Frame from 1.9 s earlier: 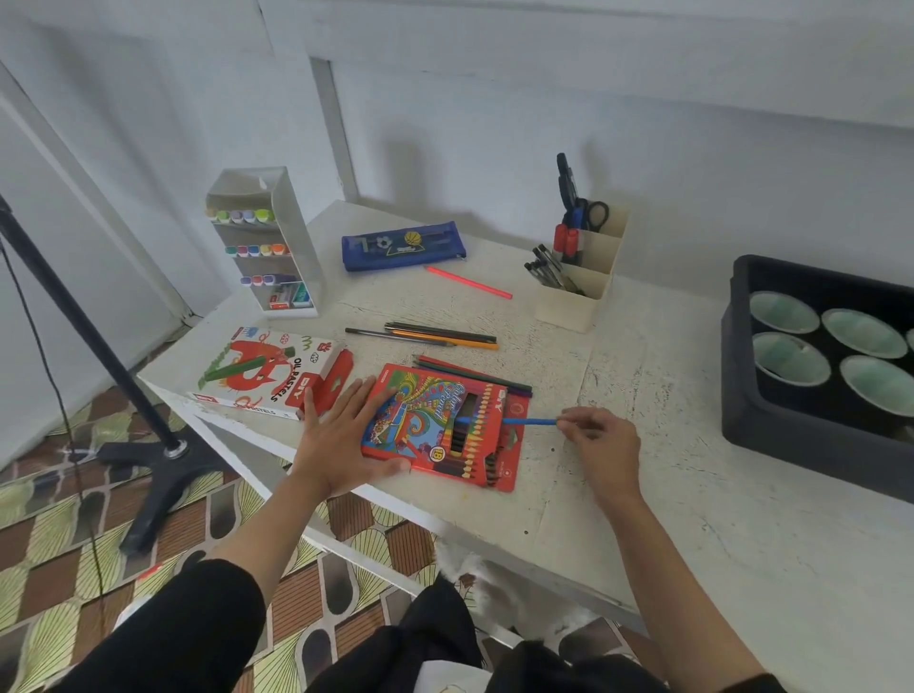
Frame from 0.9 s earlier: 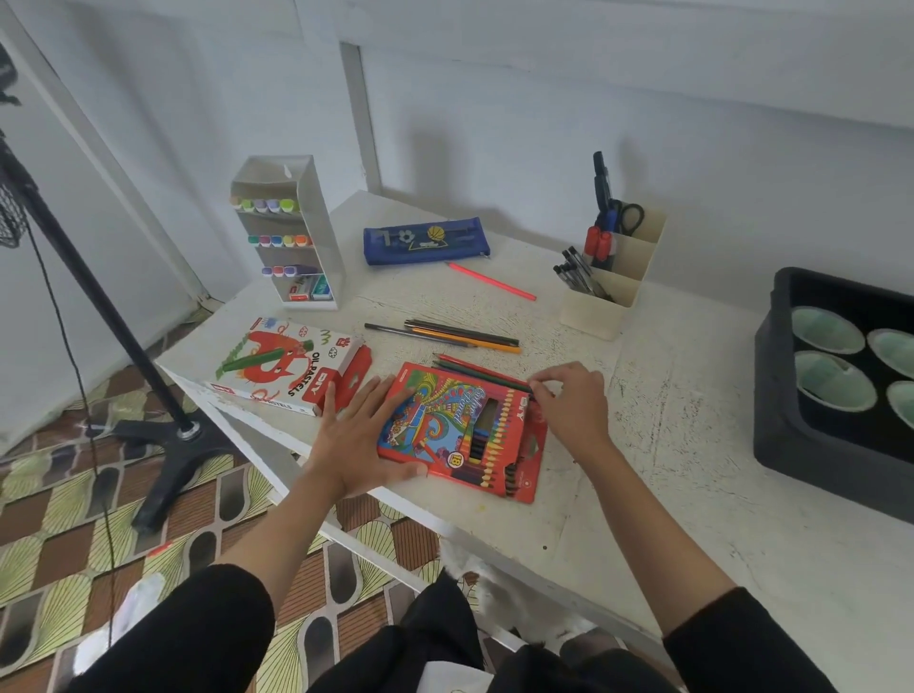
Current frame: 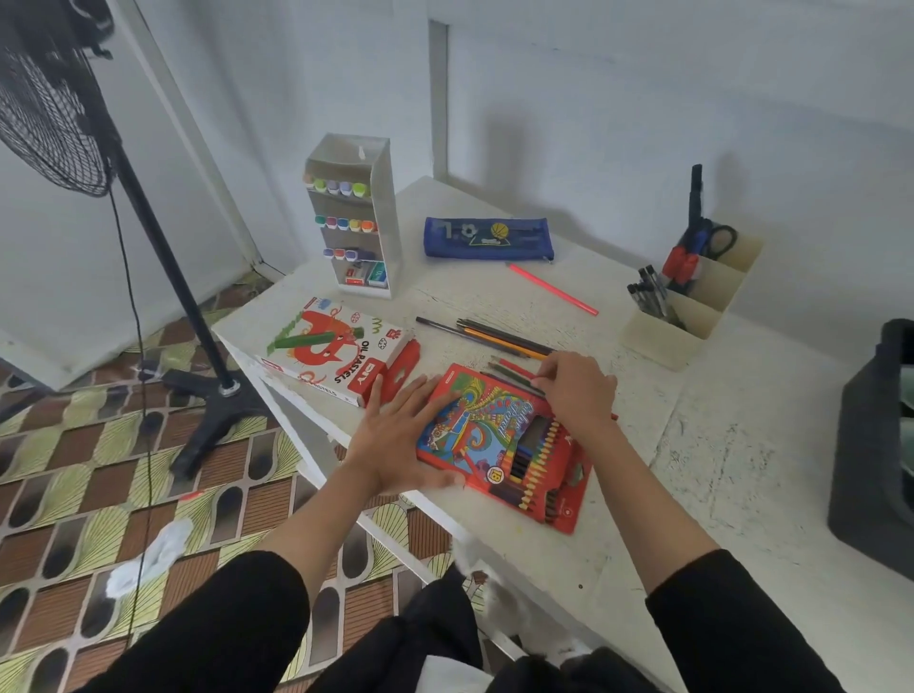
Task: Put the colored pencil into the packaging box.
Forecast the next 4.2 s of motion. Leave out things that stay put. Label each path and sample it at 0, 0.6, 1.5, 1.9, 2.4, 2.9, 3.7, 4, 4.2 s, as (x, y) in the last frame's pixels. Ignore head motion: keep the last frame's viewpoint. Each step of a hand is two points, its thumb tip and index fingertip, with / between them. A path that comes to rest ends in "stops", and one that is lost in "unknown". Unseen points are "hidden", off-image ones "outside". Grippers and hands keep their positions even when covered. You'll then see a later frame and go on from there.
red colored pencil: (550, 384) (666, 455) (578, 477) (576, 458) hidden hidden hidden hidden hidden
neon pink colored pencil: (553, 289) (553, 289) (553, 289) (553, 289) (553, 289) (553, 289) (549, 288) (553, 291) (570, 319)
right hand: (535, 372)/(539, 372) (696, 447)/(722, 429) (591, 491)/(596, 469) (588, 459)/(581, 447) (568, 445)/(568, 442) (617, 436)/(597, 432) (576, 294)/(575, 299) (569, 303)/(570, 309) (578, 342)/(582, 343)

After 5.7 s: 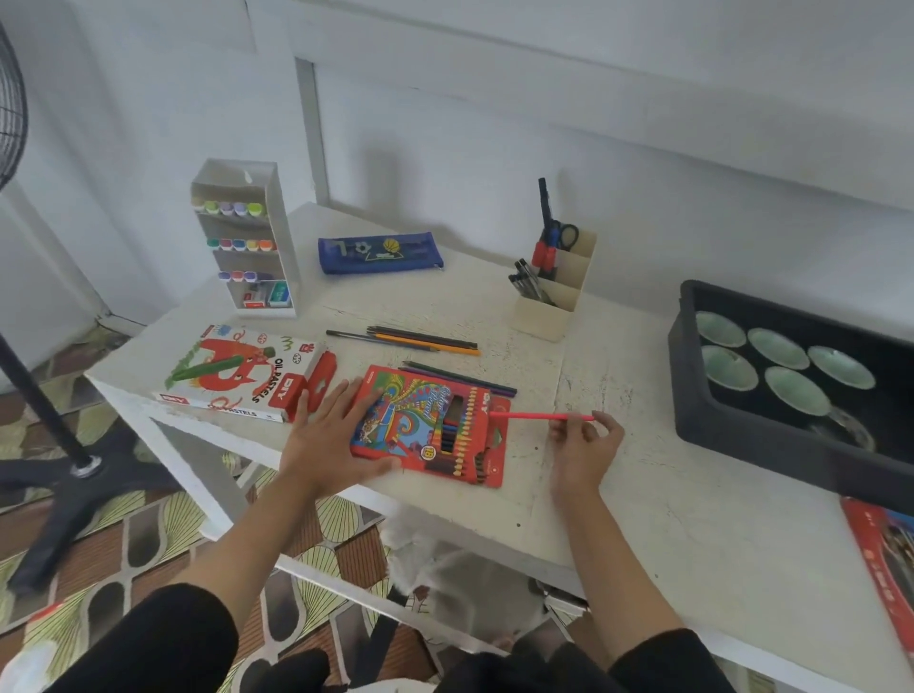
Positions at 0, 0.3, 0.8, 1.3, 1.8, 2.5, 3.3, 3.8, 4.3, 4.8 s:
neon pink colored pencil: (543, 416) (502, 409) (487, 410) hidden hidden hidden hidden hidden hidden hidden
green colored pencil: (458, 376) (458, 376) (458, 376) (458, 376) (455, 375) (551, 367) (498, 409) hidden hidden hidden
right hand: (574, 417)/(592, 412) (535, 412)/(534, 405) (492, 413)/(487, 408) (507, 395)/(497, 392) (437, 366)/(448, 368) (557, 344)/(578, 315) (507, 410)/(506, 408) (484, 412)/(488, 408) (482, 370)/(480, 372) (437, 372)/(444, 373)

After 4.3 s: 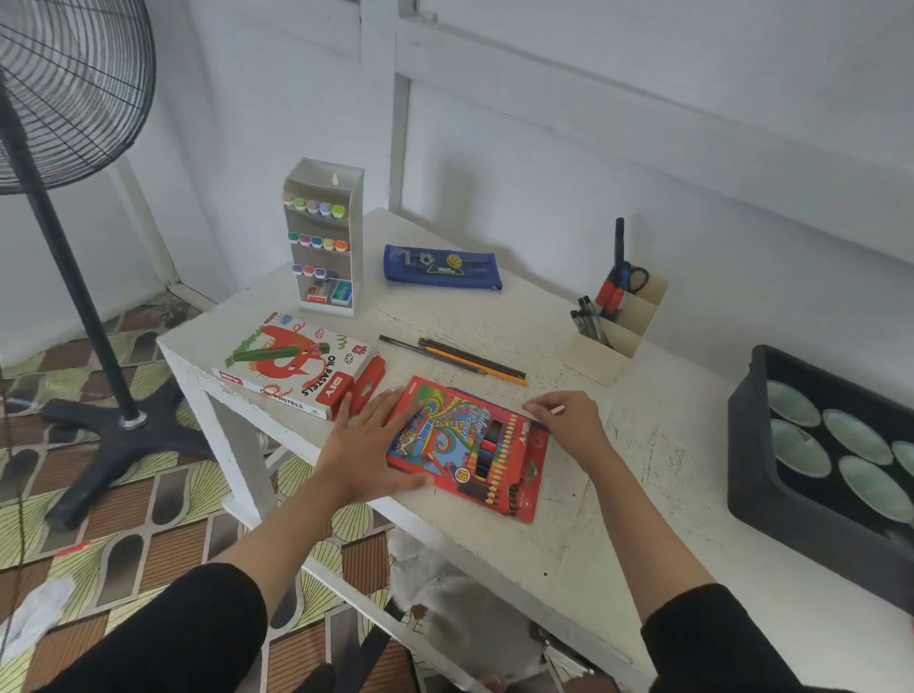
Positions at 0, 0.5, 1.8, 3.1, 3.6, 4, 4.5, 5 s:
purple colored pencil: (503, 409) (502, 408) (600, 442) hidden hidden hidden hidden hidden
dark gray colored pencil: (433, 356) (433, 356) (433, 356) (433, 356) (440, 361) (542, 388) (577, 434) (539, 428)
left hand: (432, 476)/(422, 396) (433, 475)/(423, 397) (435, 476)/(421, 403) (436, 468)/(420, 398) (433, 466)/(419, 397) (451, 438)/(409, 385) (445, 429)/(410, 389) (445, 430)/(413, 388)
right hand: (529, 402)/(526, 404) (482, 395)/(489, 398) (637, 437)/(671, 431) (498, 375)/(495, 373) (471, 367)/(474, 370) (578, 409)/(584, 410) (616, 450)/(619, 449) (540, 428)/(539, 424)

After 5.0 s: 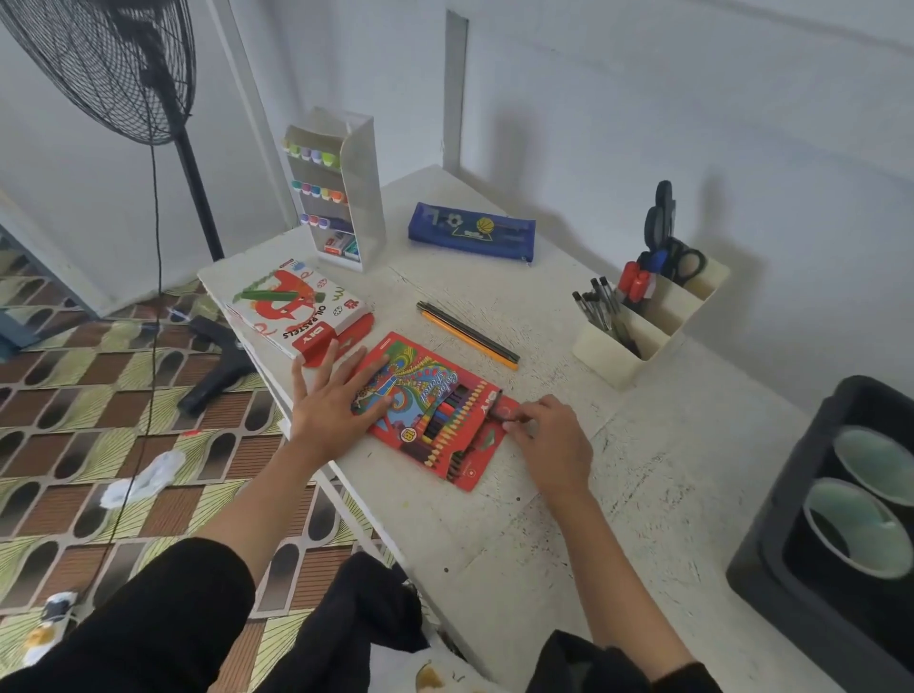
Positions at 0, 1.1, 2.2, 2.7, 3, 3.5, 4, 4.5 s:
orange colored pencil: (470, 340) (470, 340) (504, 356) (574, 406) (562, 410) (500, 410) hidden hidden
right hand: (506, 418)/(510, 414) (488, 351)/(486, 349) (491, 346)/(494, 328) (603, 399)/(595, 395) (585, 414)/(611, 406) (497, 415)/(496, 399) (517, 380)/(512, 374) (509, 353)/(504, 350)

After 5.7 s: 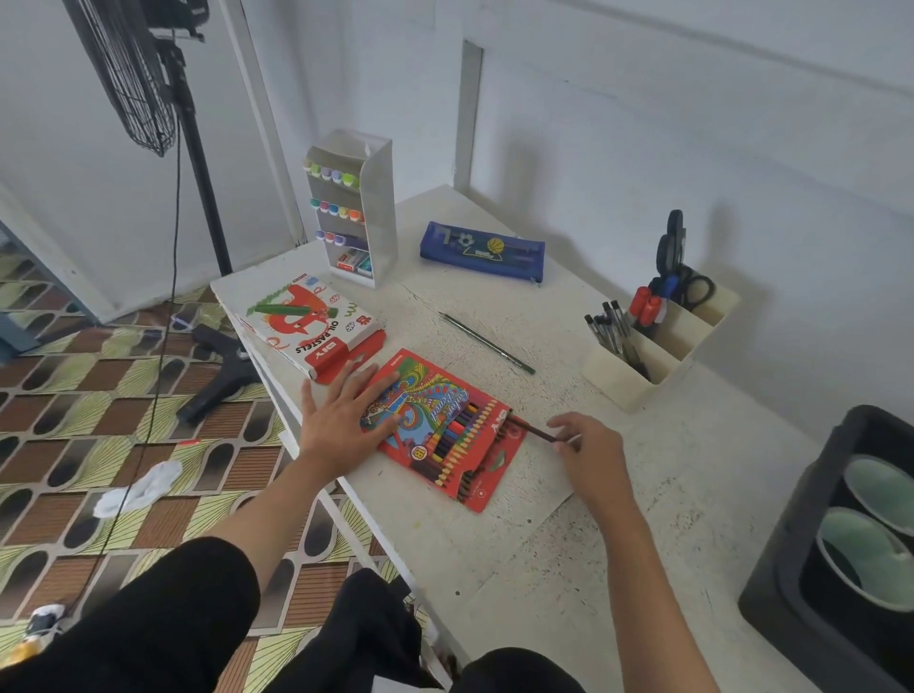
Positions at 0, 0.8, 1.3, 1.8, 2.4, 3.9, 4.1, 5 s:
dark green colored pencil: (487, 343) (487, 343) (478, 336) (535, 378) (575, 417) (508, 429) (507, 426) hidden
left hand: (400, 412)/(394, 368) (398, 412)/(394, 368) (399, 410)/(394, 369) (399, 412)/(393, 368) (398, 413)/(393, 368) (398, 412)/(393, 367) (401, 410)/(393, 367) (434, 401)/(443, 360)
right hand: (561, 445)/(548, 426) (504, 356)/(501, 356) (476, 330)/(480, 331) (532, 354)/(538, 321) (621, 405)/(618, 403) (510, 431)/(512, 426) (505, 424)/(510, 424) (543, 432)/(527, 407)

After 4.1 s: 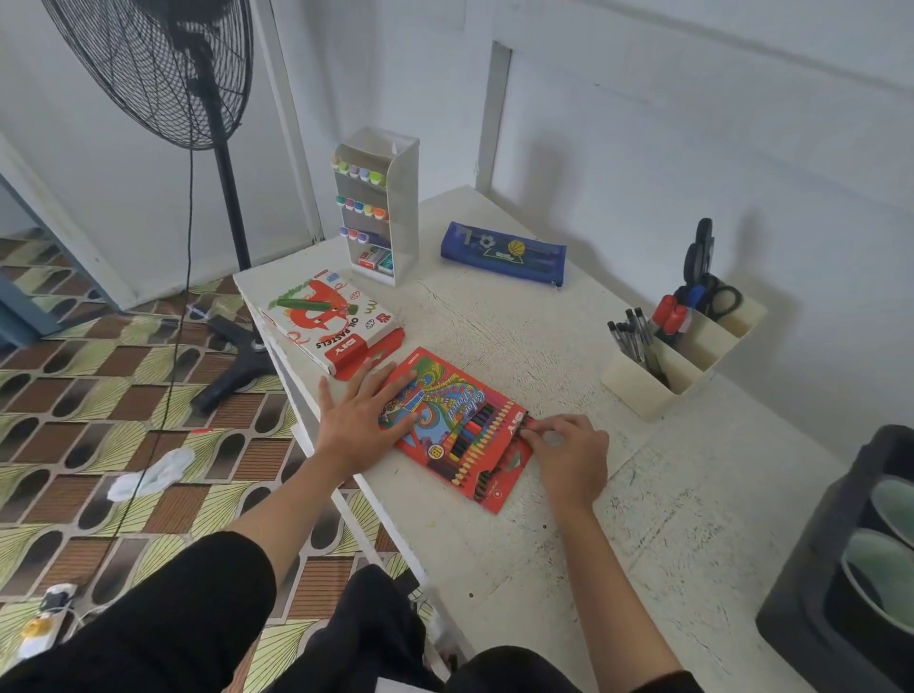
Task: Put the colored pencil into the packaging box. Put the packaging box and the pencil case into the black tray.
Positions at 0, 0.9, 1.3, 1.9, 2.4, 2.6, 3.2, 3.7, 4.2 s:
red colored pencil box: (458, 429) (466, 433) (450, 430) (506, 388) (507, 379) (488, 394) (459, 425) (449, 418) (468, 423)
left hand: (419, 409)/(412, 366) (452, 402)/(461, 361) (467, 419)/(483, 380) (508, 377)/(511, 349) (495, 362)/(505, 350) (500, 362)/(504, 346) (460, 399)/(468, 371) (502, 418)/(529, 405) outside
right hand: (522, 428)/(527, 427) (559, 437)/(545, 412) (568, 437)/(556, 421) (533, 397)/(596, 407) (533, 405)/(546, 399) (536, 403)/(572, 404) (501, 434)/(554, 442) (600, 519)/(590, 497) outside

